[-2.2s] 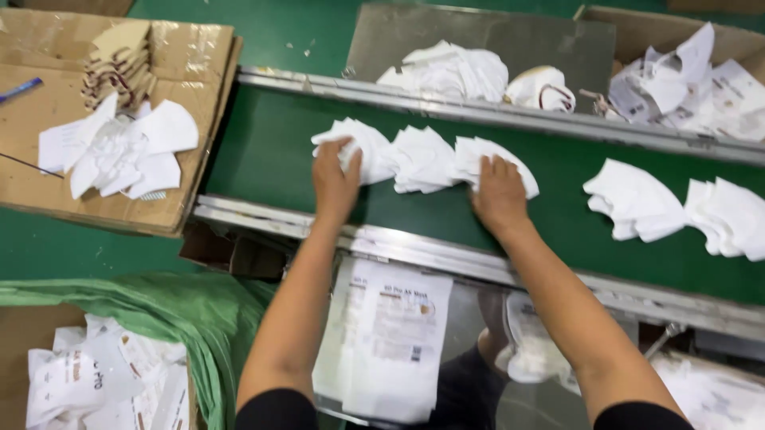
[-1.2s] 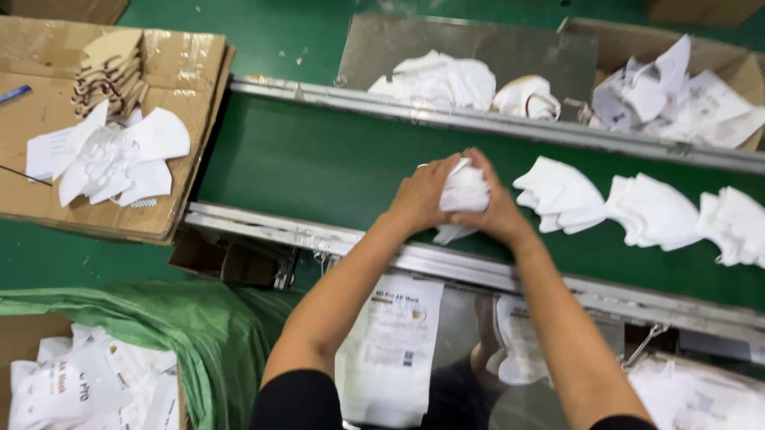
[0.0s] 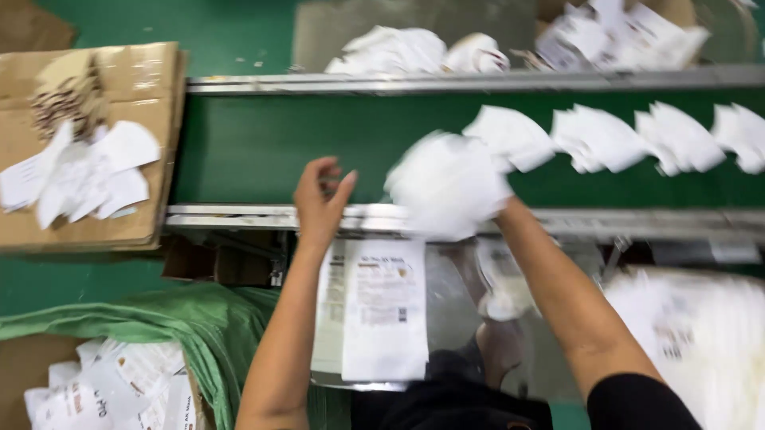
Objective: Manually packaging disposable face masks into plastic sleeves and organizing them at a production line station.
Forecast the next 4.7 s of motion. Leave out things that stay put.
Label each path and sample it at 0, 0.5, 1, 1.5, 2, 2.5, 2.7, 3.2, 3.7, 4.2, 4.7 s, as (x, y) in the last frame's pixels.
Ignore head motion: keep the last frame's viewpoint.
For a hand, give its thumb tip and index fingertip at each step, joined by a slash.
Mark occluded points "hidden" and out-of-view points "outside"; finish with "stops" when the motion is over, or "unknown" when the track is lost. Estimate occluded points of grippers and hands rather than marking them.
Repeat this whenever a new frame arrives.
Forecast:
stack of white face masks: (448, 185) (490, 270) (467, 315) (495, 278) (485, 282) (489, 275) (499, 267) (500, 288) (465, 245) (471, 282) (470, 299)
printed plastic mask sleeve: (385, 308) (385, 308) (385, 308) (396, 309) (453, 332) (480, 335) (472, 331) (447, 339) (452, 295) (461, 325) (472, 330)
left hand: (355, 178)/(338, 158) (369, 225)/(367, 211) (450, 325)/(453, 298) (378, 254)/(372, 253) (429, 309)/(433, 303) (463, 305)/(458, 297) (475, 329)/(461, 312) (460, 318)/(458, 313) (469, 311)/(473, 305) (453, 309)/(440, 276) (472, 317)/(461, 293)
right hand: (438, 196)/(439, 181) (464, 287)/(466, 274) (457, 348)/(465, 305) (510, 279)/(515, 253) (476, 291)/(481, 256) (479, 294)/(486, 253) (494, 283)/(498, 252) (508, 285)/(492, 253) (468, 268)/(476, 237) (489, 306)/(471, 277) (491, 319)/(476, 304)

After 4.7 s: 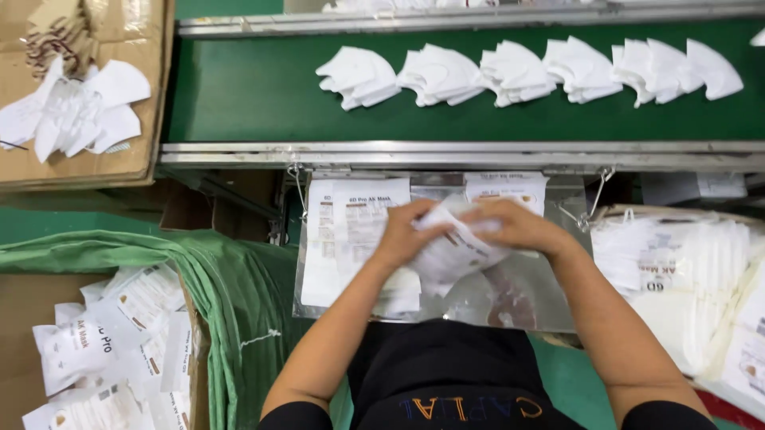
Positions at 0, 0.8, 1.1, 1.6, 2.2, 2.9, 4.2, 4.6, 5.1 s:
printed plastic mask sleeve: (454, 248) (428, 246) (446, 250) (463, 223) (464, 243) stops
stack of white face masks: (440, 75) (440, 75) (440, 75) (440, 75) (440, 75) (335, 36) (434, 38) (397, 25) (410, 55)
left hand: (454, 234)/(445, 214) (433, 213)/(428, 211) (450, 208)/(444, 208) (442, 188)/(425, 176) (374, 157)/(373, 146) (329, 92)/(312, 90) (379, 70)/(364, 47) (416, 96)/(404, 30) (430, 122)/(427, 64)
right hand: (474, 242)/(460, 230) (440, 245)/(437, 226) (452, 231)/(451, 222) (558, 125)/(573, 112) (520, 56)/(530, 46) (393, 79)/(395, 65) (457, 63)/(470, 50) (425, 85)/(432, 72) (431, 109)/(450, 60)

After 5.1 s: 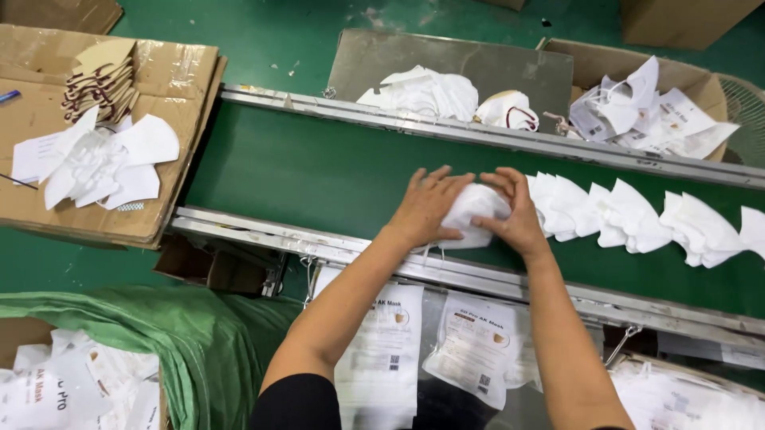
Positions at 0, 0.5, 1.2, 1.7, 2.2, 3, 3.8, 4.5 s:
stack of white face masks: (472, 215) (423, 208) (516, 294) (494, 333) (508, 356) (482, 334) (502, 383) (505, 375)
printed plastic mask sleeve: (382, 352) (382, 352) (382, 367) (435, 420) (442, 422) (436, 375) outside (460, 417)
left hand: (463, 228)/(471, 173) (417, 227)/(416, 176) (379, 307)/(377, 304) (426, 357)/(436, 355) (438, 391)/(439, 377) (477, 386)/(486, 382) (478, 400)/(465, 349) (485, 395)/(474, 347)
right hand: (468, 219)/(495, 171) (411, 222)/(425, 180) (517, 287)/(530, 258) (488, 346)/(497, 314) (495, 365)/(502, 326) (483, 340)/(490, 300) (505, 406)/(492, 363) (515, 403)/(501, 358)

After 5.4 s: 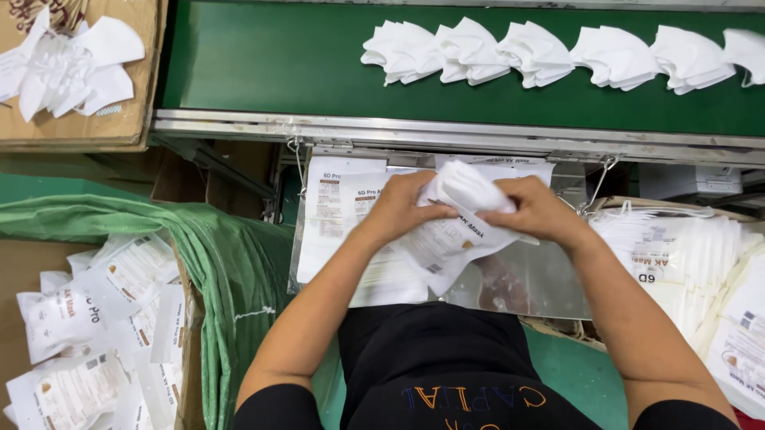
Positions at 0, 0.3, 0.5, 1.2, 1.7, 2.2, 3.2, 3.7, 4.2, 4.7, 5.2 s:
printed plastic mask sleeve: (452, 239) (456, 240) (465, 228) (425, 242) (457, 209) (477, 207) stops
stack of white face masks: (470, 51) (470, 51) (470, 51) (470, 51) (470, 51) (455, 31) (408, 26) (415, 59) (467, 14) (454, 50) (422, 63)
left hand: (459, 220)/(452, 190) (471, 224)/(461, 195) (474, 229)/(467, 197) (425, 200)/(422, 197) (455, 187)/(436, 164) (487, 184)/(477, 168) (403, 67)/(398, 50) (420, 100)/(409, 61) (379, 73)/(364, 57) (455, 100)/(447, 38) (428, 110)/(419, 41)
right hand: (487, 228)/(478, 207) (487, 229)/(477, 213) (491, 230)/(477, 214) (436, 220)/(443, 215) (576, 89)/(605, 62) (495, 71)/(512, 43) (421, 91)/(428, 25) (410, 93)/(414, 41) (475, 16)/(475, 8) (452, 87)/(457, 33) (415, 106)/(432, 44)

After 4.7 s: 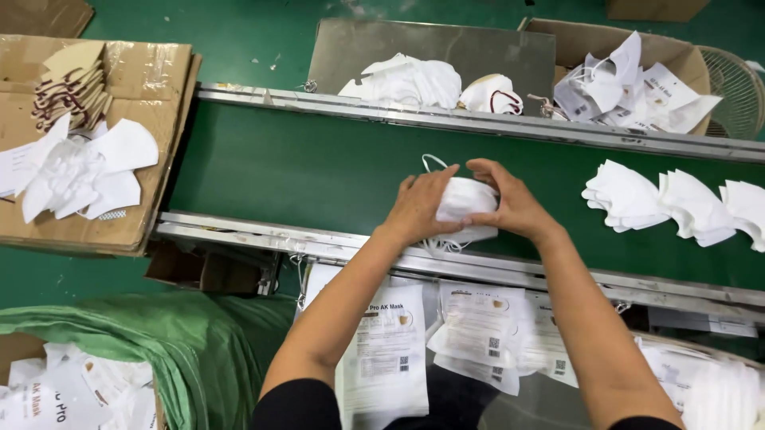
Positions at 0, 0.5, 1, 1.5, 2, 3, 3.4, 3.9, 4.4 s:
stack of white face masks: (464, 209) (432, 214) (405, 220) (448, 250) (474, 292) (476, 316) (463, 358) (457, 343) (479, 341)
printed plastic mask sleeve: (388, 352) (388, 352) (388, 352) (373, 345) (379, 368) (396, 422) outside (425, 409) (432, 427)
left hand: (461, 228)/(456, 167) (432, 233)/(428, 171) (400, 234)/(394, 191) (376, 291)/(371, 287) (364, 309)/(365, 308) (410, 354)/(399, 337) (420, 369)/(419, 367) (443, 362)/(447, 357) (462, 383)/(464, 375)
right hand: (459, 219)/(466, 169) (419, 231)/(440, 173) (391, 237)/(404, 190) (474, 235)/(459, 219) (493, 270)/(514, 237) (470, 305)/(485, 276) (465, 335)/(447, 294) (451, 338)/(450, 292) (493, 362)/(473, 317)

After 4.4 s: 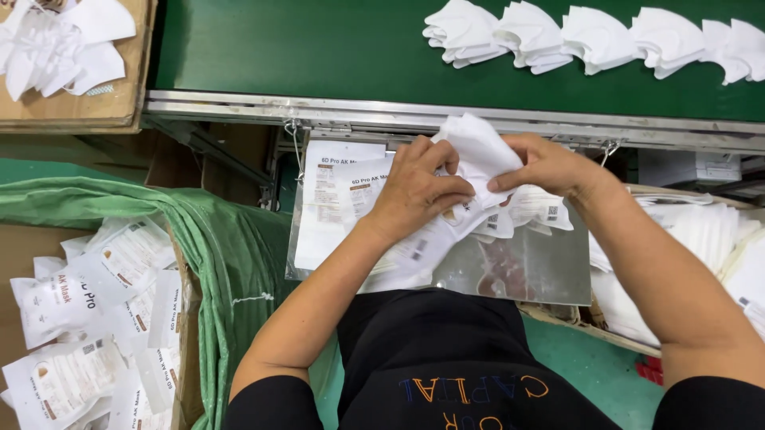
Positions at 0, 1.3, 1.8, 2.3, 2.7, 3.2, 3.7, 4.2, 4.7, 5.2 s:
stack of white face masks: (478, 153) (452, 152) (460, 163) (463, 184) hidden hidden hidden hidden hidden hidden
printed plastic mask sleeve: (436, 233) (434, 208) (440, 214) (459, 208) (431, 210) (445, 209) (458, 178) (443, 190) stops
stack of white face masks: (532, 37) (532, 37) (532, 37) (532, 37) (532, 37) (532, 37) (532, 37) (532, 37) (386, 10) outside
left hand: (463, 202)/(465, 192) (454, 183)/(428, 140) (456, 192)/(447, 162) (464, 201)/(455, 181) (424, 184)/(419, 183) (431, 162)/(429, 164) (452, 160)/(442, 152) (343, 13)/(318, 12) (337, 50)/(313, 40) (354, 14)/(364, 42)
right hand: (493, 189)/(472, 157) (474, 190)/(462, 165) (481, 204)/(467, 186) (477, 208)/(463, 193) (435, 194)/(436, 178) (470, 202)/(469, 196) (560, 56)/(584, 26) (572, 33)/(569, 26) (459, 32)/(459, 23) (400, 52)/(402, 19)

